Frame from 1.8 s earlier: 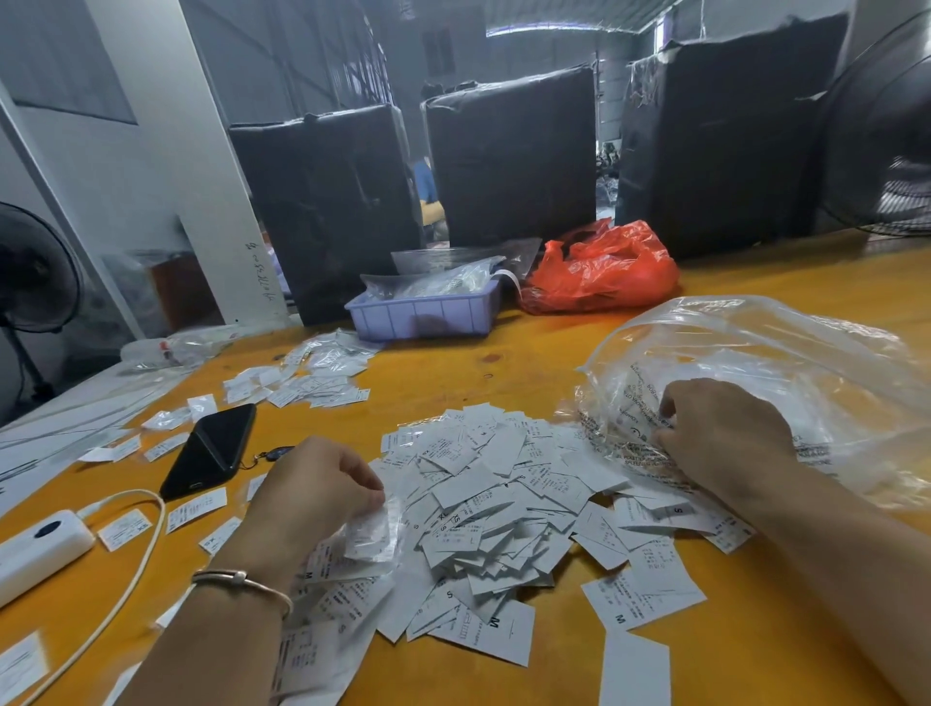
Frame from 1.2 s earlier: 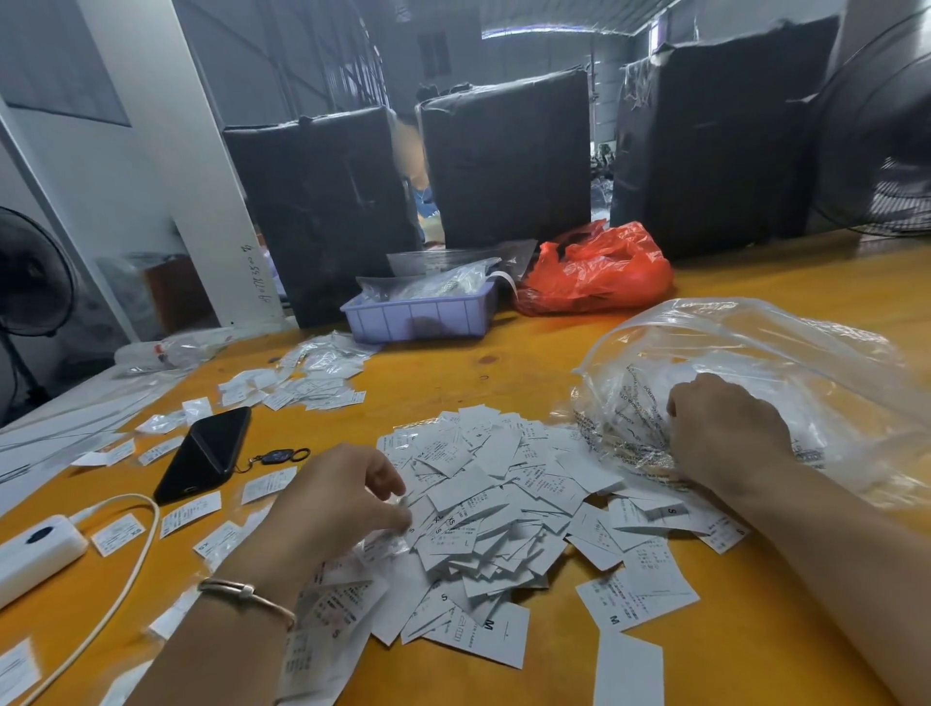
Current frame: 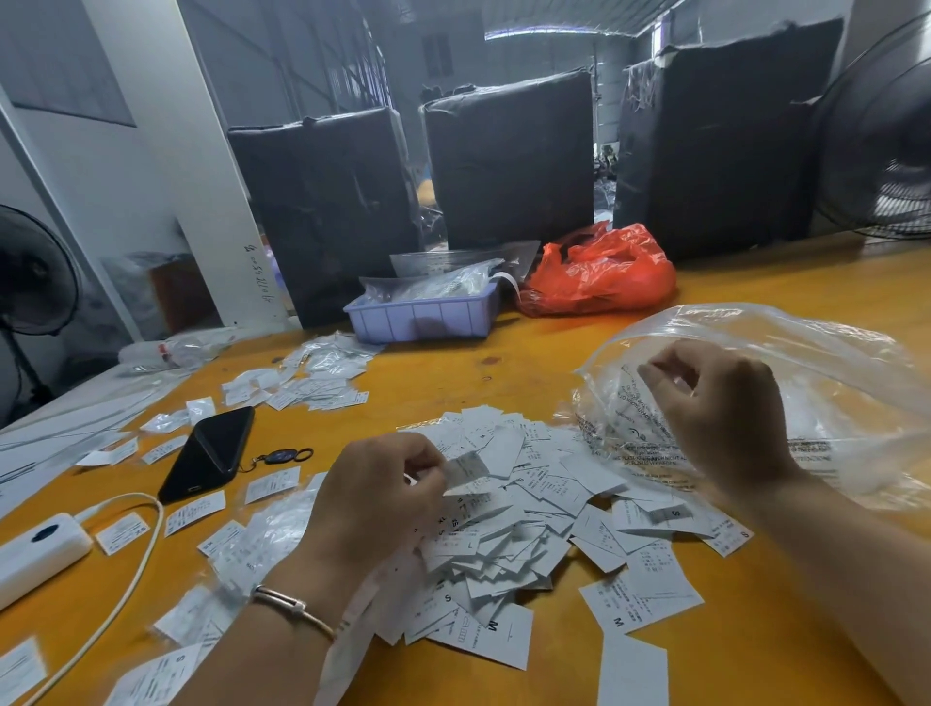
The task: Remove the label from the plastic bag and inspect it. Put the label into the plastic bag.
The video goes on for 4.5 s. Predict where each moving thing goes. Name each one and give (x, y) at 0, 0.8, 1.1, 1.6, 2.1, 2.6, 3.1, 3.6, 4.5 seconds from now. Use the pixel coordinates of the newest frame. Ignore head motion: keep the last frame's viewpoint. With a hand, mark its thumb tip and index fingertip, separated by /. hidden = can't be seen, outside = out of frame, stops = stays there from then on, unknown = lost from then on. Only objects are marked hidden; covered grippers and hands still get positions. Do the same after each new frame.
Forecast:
white paper label marked M: (464, 469) (526, 460) (542, 430) (561, 419) (539, 421) (532, 423) (563, 418) (541, 409) (521, 425)
small clear plastic bag: hidden hidden hidden (466, 441) (503, 437) (506, 452) (500, 447) (498, 441) (497, 453)
left hand: (438, 467)/(450, 473) (510, 470)/(517, 462) (502, 466)/(502, 448) (487, 466)/(501, 448) (512, 489)/(500, 445) (514, 470)/(516, 473) (479, 473)/(479, 445) (493, 466)/(482, 453) (512, 484)/(498, 452)
right hand: (646, 367)/(649, 375) (552, 430)/(519, 409) (552, 408)/(557, 420) (567, 416)/(568, 431) (522, 453)/(515, 457) (521, 463)/(524, 468) (570, 432)/(573, 435) (555, 403)/(555, 404) (540, 423)/(537, 416)

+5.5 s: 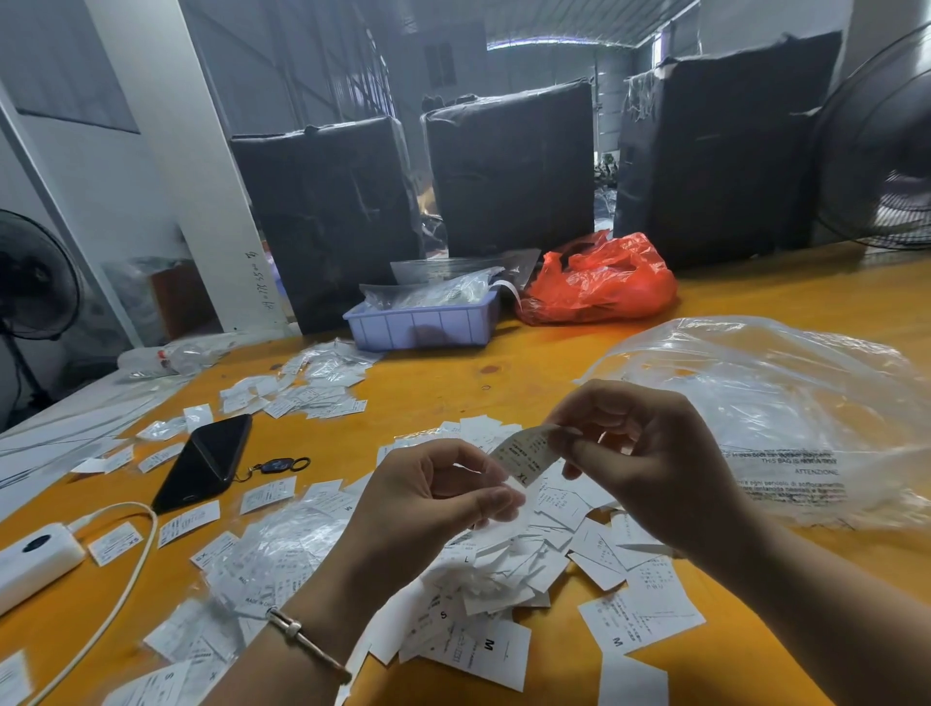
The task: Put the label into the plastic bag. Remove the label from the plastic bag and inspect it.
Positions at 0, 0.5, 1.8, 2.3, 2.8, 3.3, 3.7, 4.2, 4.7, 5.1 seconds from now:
white paper label marked M: (527, 453) (521, 492) (366, 566) hidden hidden hidden hidden hidden hidden hidden
white paper label marked S: hidden hidden hidden hidden hidden hidden (494, 528) (534, 455) (567, 440) (540, 446)
small clear plastic bag: (503, 479) (517, 496) (375, 559) hidden hidden hidden hidden hidden hidden hidden
small clear plastic bag: hidden hidden hidden hidden (515, 456) (440, 427) (431, 444) (471, 459) (460, 455) (491, 449)
left hand: (513, 497)/(501, 483) (516, 499)/(514, 491) (386, 468)/(376, 495) (420, 468)/(425, 454) (523, 491)/(512, 449) (434, 429)/(427, 434) (449, 460)/(446, 424) (473, 482)/(469, 464) (466, 469)/(471, 459) (480, 476)/(483, 439)
right hand: (553, 440)/(548, 441) (540, 471)/(525, 472) (690, 423)/(684, 427) (664, 384)/(670, 391) (534, 472)/(533, 440) (497, 546)/(474, 499) (512, 497)/(504, 496) (555, 456)/(551, 442) (564, 444)/(557, 419) (509, 482)/(502, 483)

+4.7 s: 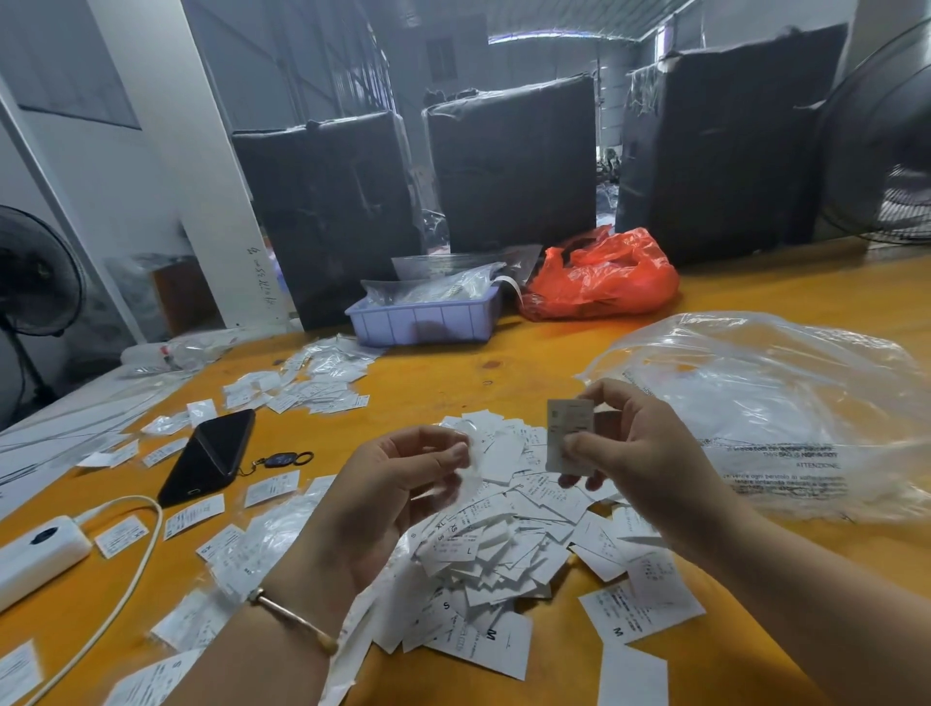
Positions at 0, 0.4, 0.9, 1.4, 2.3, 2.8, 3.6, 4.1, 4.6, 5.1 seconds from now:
white paper label marked S: (569, 434) (542, 439) (541, 445) (578, 400) (551, 404) (547, 408) (547, 399) stops
small clear plastic bag: (463, 448) (493, 442) (506, 476) (502, 456) (497, 445) stops
left hand: (468, 462)/(473, 452) (482, 469)/(485, 432) (519, 516)/(516, 499) (498, 475)/(489, 474) (508, 475)/(485, 468) (506, 472)/(483, 463) (507, 467)/(472, 462) stops
right hand: (566, 438)/(559, 413) (512, 474)/(504, 476) (522, 481)/(530, 491) (560, 424)/(575, 352) (566, 393)/(562, 418) (564, 397)/(556, 417) stops

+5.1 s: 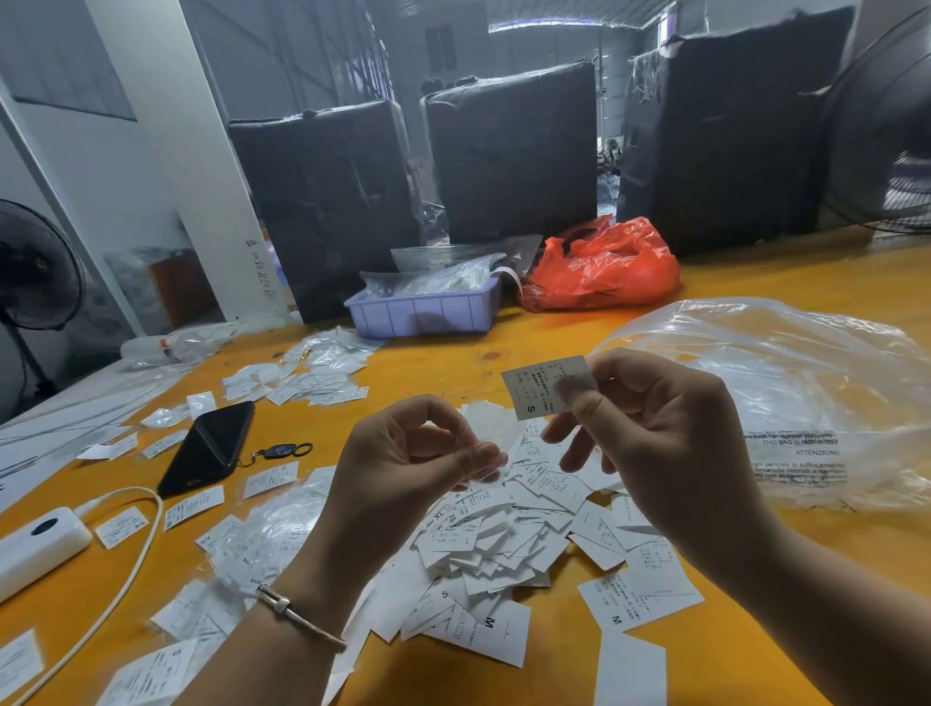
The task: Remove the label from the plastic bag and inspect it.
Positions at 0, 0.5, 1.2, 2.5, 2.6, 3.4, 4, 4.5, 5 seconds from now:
white paper label marked S: (548, 386) (540, 400) (510, 429) (373, 527) (365, 533) hidden hidden hidden hidden
small clear plastic bag: (492, 429) (492, 432) (501, 439) (380, 514) (372, 529) hidden hidden hidden hidden
small clear plastic bag: hidden hidden hidden hidden hidden hidden (598, 390) (519, 447) (493, 461)
left hand: (499, 452)/(471, 448) (497, 449)/(478, 446) (498, 439)/(497, 438) (394, 461)/(393, 478) (386, 469)/(382, 489) (429, 470)/(447, 477) (474, 466)/(481, 449) (503, 488)/(505, 481) (492, 461)/(488, 470)
right hand: (562, 378)/(552, 398) (554, 390)/(545, 409) (546, 410)/(537, 382) (650, 401)/(645, 412) (671, 397)/(663, 394) (697, 409)/(680, 401) (593, 393)/(591, 376) (539, 441)/(536, 426) (537, 499)/(544, 467)

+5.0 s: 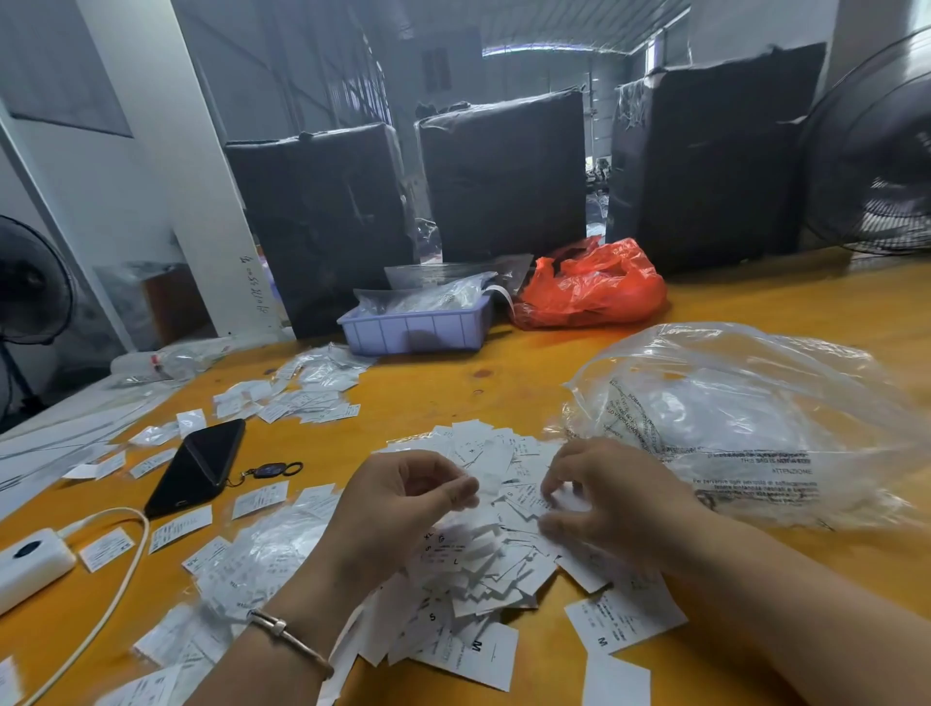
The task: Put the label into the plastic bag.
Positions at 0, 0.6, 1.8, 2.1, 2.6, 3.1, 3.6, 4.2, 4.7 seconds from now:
white paper label marked S: hidden (538, 467) (573, 436) (562, 411) (551, 418) (554, 420) (549, 407) (550, 422) (544, 436)
small clear plastic bag: (482, 482) (485, 483) (476, 458) (452, 455) (482, 463) stops
left hand: (480, 482)/(476, 491) (476, 503)/(478, 487) (489, 467)/(486, 466) (451, 470)/(447, 461) (467, 473)/(478, 466) (478, 492)/(485, 460) (491, 487)/(477, 473) (495, 496)/(478, 471) (490, 496)/(481, 463)
right hand: (525, 519)/(533, 487) (554, 465)/(565, 470) (558, 440)/(561, 415) (553, 430)/(546, 423) (550, 431)/(536, 419) (551, 432)/(538, 422) (551, 420)/(532, 415) (545, 432)/(534, 432) (544, 447)/(537, 454)

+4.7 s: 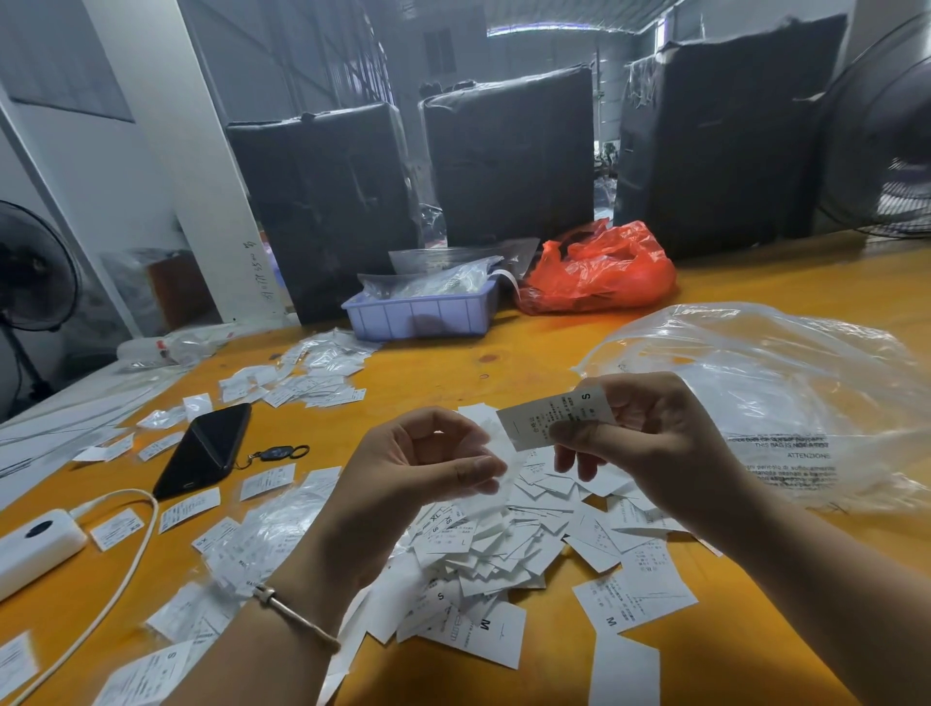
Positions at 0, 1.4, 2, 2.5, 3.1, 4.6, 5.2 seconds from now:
white paper label marked S: (554, 416) (509, 459) (460, 499) (356, 547) hidden hidden hidden
small clear plastic bag: (489, 441) (501, 468) (457, 502) (368, 540) hidden hidden hidden
left hand: (499, 476)/(490, 443) (501, 466)/(499, 459) (484, 460)/(483, 454) (371, 474)/(379, 492) (414, 472)/(433, 457) (477, 488)/(467, 470) (481, 484)/(484, 470)
right hand: (554, 427)/(547, 434) (540, 437)/(532, 419) (607, 375)/(605, 398) (673, 413)/(677, 395) (706, 389)/(689, 392) (586, 440)/(596, 461) (581, 448)/(610, 467)

